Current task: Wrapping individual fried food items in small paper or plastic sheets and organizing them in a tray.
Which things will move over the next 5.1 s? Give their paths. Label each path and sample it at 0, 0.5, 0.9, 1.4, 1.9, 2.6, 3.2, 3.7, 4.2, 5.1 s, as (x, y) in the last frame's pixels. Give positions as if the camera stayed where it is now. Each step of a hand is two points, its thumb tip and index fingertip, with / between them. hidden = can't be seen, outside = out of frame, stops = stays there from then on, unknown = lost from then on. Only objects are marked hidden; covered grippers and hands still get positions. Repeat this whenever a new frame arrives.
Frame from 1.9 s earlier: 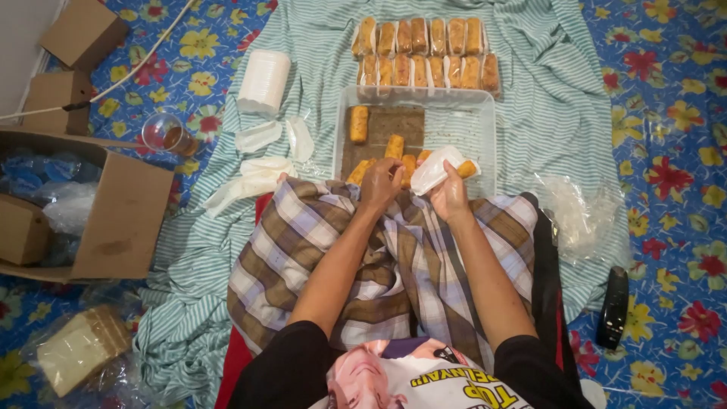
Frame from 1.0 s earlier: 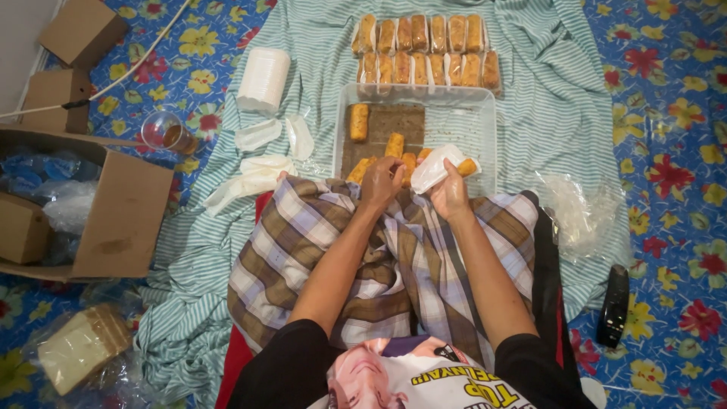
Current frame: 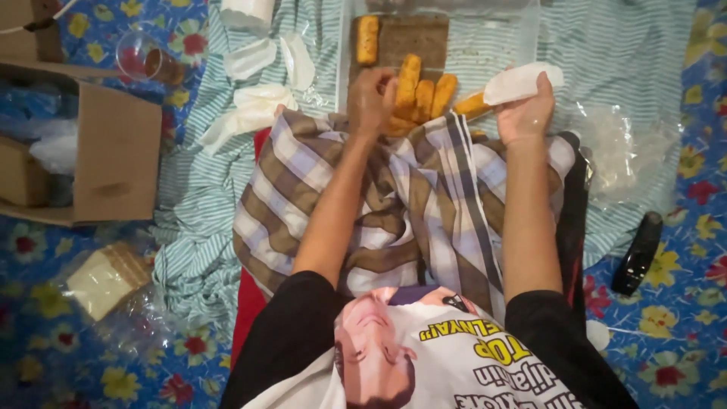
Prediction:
white paper liner: (521, 83) (519, 87) (552, 84) (534, 92) (518, 93) (524, 106) (481, 113) (462, 125) stops
left hand: (392, 84)/(391, 74) (377, 96)/(378, 93) (402, 89)/(405, 86) (471, 130)/(468, 97) (470, 118)/(466, 104) (452, 109)/(445, 110) (489, 140)/(477, 89) (389, 81)/(437, 70) (431, 81)/(414, 44) (427, 93)/(400, 54)
right hand: (545, 77)/(524, 64) (541, 81)/(519, 68) (578, 80)/(563, 65) (570, 83)/(549, 72) (549, 73)/(526, 70) (549, 74)/(532, 71) (492, 87)/(484, 72) (379, 153)/(381, 91) (509, 89)/(440, 51) (443, 126)/(432, 54)

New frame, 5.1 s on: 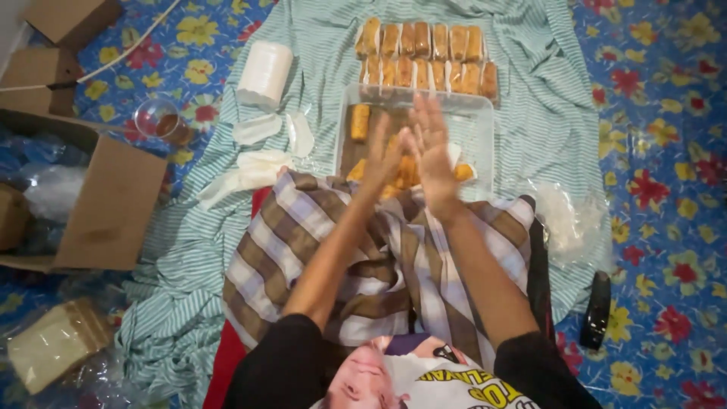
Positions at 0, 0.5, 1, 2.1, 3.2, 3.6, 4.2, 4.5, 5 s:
left hand: (409, 140)/(387, 110) (444, 174)/(448, 132) (398, 139)/(412, 121) (380, 151)/(375, 155) (385, 155)/(381, 154) (381, 154)/(379, 148) (389, 155)/(382, 150) stops
right hand: (441, 148)/(427, 100) (430, 160)/(433, 121) (408, 166)/(407, 124) (519, 168)/(512, 159) (539, 172)/(537, 163) stops

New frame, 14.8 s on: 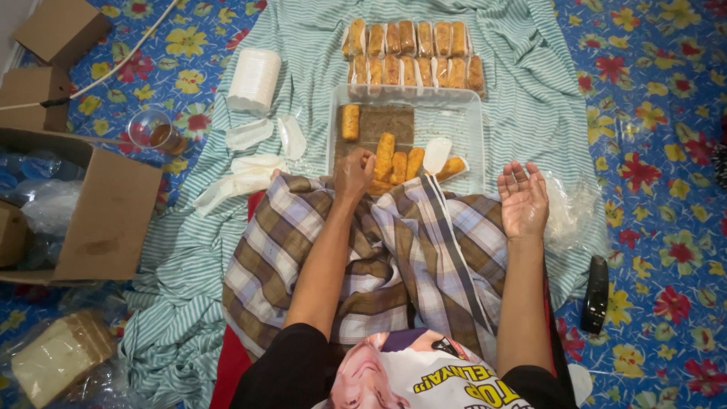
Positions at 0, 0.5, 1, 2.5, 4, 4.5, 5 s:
left hand: (373, 159)/(372, 159) (373, 159)/(373, 159) (373, 160)/(373, 159) (372, 160)/(372, 159) (377, 140)/(376, 138) (375, 140)/(377, 134) (368, 162)/(368, 157)
right hand: (537, 175)/(533, 164) (536, 175)/(532, 164) (536, 175)/(532, 164) (536, 176)/(532, 164) (486, 128)/(490, 121) (453, 152)/(463, 143) (429, 174)/(445, 162)

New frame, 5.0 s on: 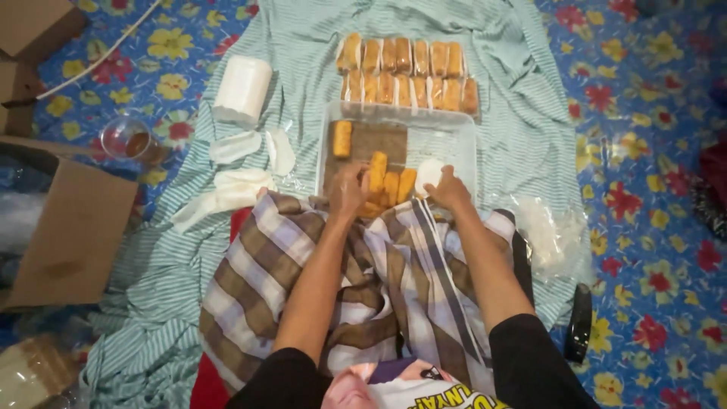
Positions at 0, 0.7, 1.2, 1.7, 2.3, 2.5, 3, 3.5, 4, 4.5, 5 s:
white paper liner: (429, 176) (442, 167) (390, 155) stops
left hand: (368, 174)/(369, 168) (374, 175)/(376, 169) (394, 177)/(390, 175) (383, 179)/(380, 167) stops
right hand: (427, 183)/(443, 170) (448, 178)/(457, 161) (398, 183)/(413, 160) (414, 191)/(428, 170) (452, 177)/(454, 175) stops

